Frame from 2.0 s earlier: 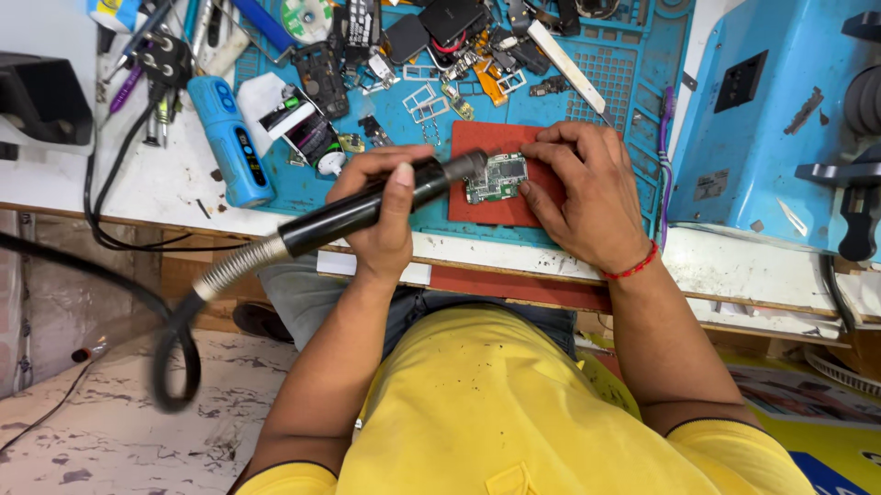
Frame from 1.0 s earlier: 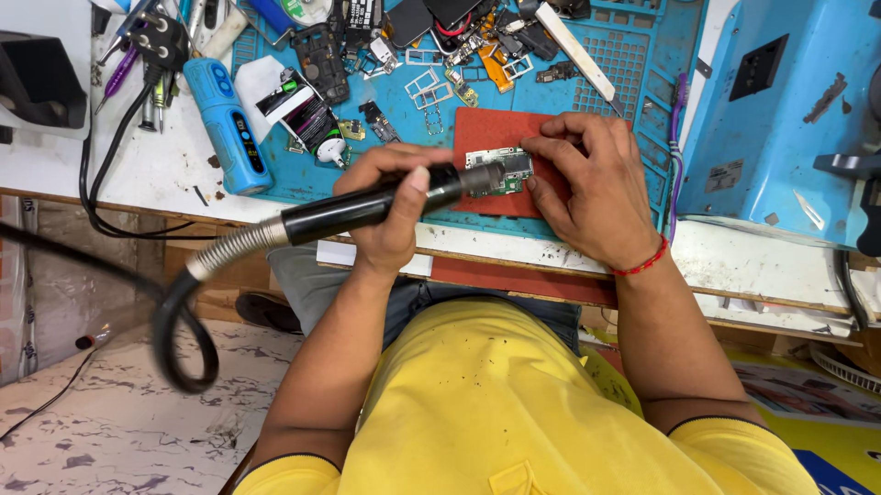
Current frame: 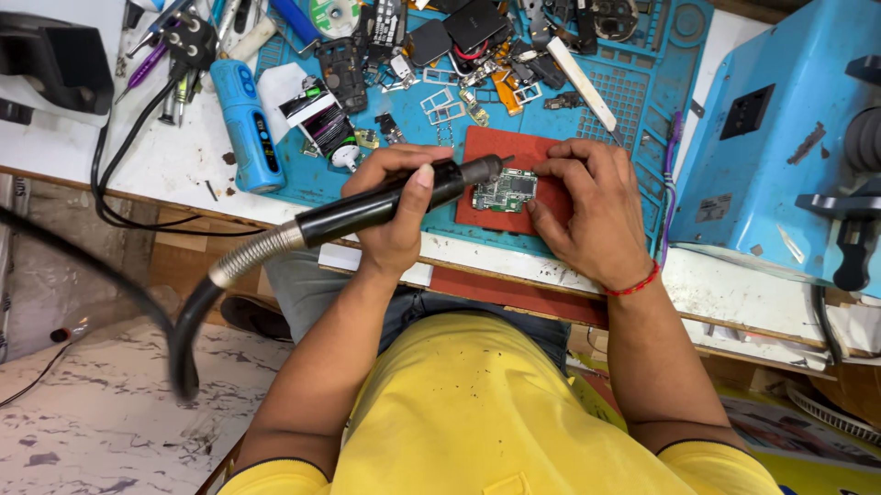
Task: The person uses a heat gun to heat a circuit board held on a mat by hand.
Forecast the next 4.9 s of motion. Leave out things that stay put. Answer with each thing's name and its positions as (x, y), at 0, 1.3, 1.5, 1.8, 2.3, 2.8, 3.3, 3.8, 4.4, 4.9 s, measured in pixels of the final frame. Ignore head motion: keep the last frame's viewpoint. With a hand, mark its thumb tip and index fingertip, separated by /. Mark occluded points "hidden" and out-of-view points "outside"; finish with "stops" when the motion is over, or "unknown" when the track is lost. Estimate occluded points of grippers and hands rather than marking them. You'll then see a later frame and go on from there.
black heat gun with hose: (372, 206) (374, 206) (384, 217) (377, 211) (377, 217) (389, 213) (388, 215) (378, 213) (384, 215) (374, 209)

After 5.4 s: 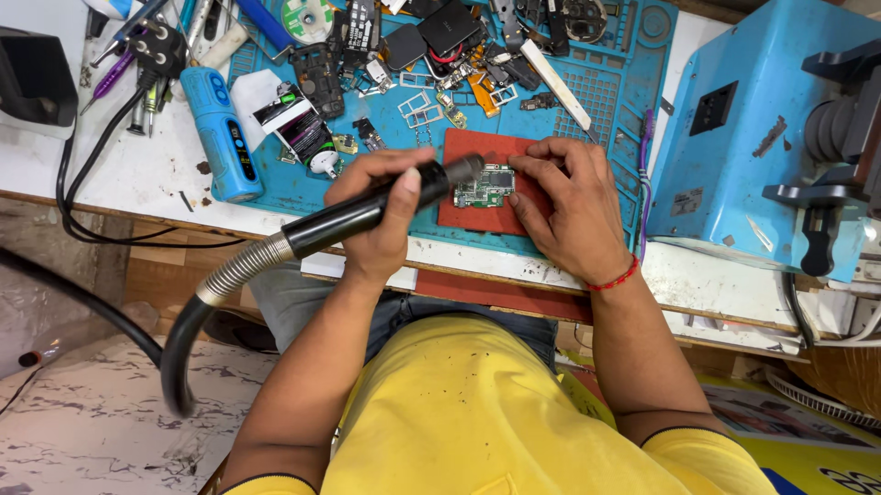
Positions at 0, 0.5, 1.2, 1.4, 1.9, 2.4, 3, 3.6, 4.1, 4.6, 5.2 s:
left hand: (421, 182)/(422, 173) (415, 178)/(417, 169) (406, 176)/(411, 167) (412, 184)/(418, 174) (412, 184)/(416, 175) (413, 180)/(414, 169) (421, 189)/(422, 179) (413, 177)/(411, 167) (421, 182)/(421, 174) (424, 186)/(423, 176) (401, 174)/(402, 163)

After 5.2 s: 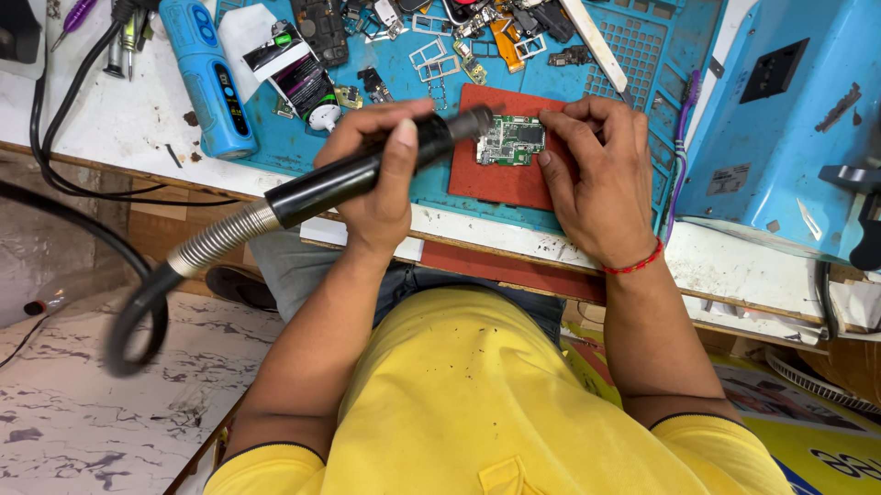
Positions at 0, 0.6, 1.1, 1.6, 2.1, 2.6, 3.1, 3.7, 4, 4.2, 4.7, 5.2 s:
black heat gun with hose: (348, 177) (349, 173) (366, 172) (366, 177) (380, 184) (374, 182) (364, 179) (377, 183) (368, 182) (372, 178) (355, 174) (358, 172)
left hand: (410, 134)/(411, 122) (407, 132)/(410, 118) (436, 141)/(435, 128) (434, 141)/(433, 124) (448, 151)/(446, 136) (441, 149)/(441, 136) (435, 147)/(437, 137) (444, 150)/(443, 140) (432, 145)/(436, 136) (441, 150)/(441, 140) (421, 135)/(420, 121) (420, 138)/(423, 126)

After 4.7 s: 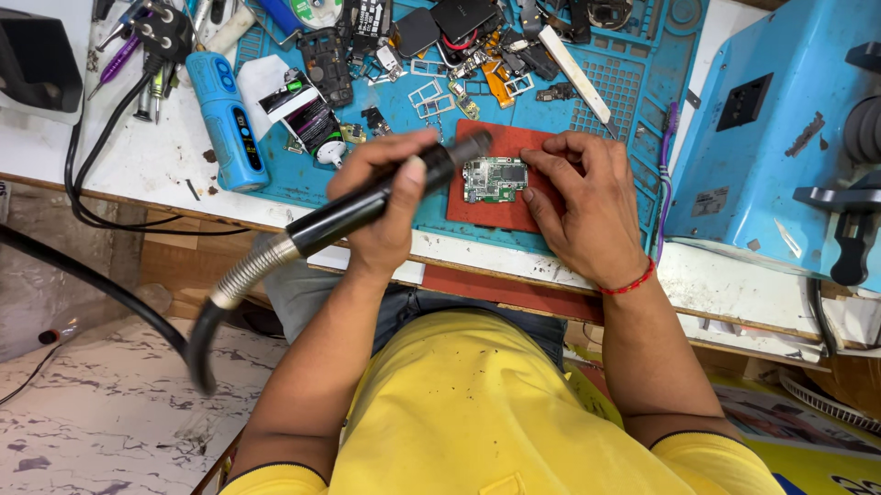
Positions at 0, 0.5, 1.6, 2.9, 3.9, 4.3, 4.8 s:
left hand: (422, 170)/(421, 156) (421, 172)/(424, 160) (424, 173)/(425, 163) (435, 175)/(435, 165) (425, 173)/(427, 161) (435, 175)/(435, 166) (439, 178)/(440, 166)

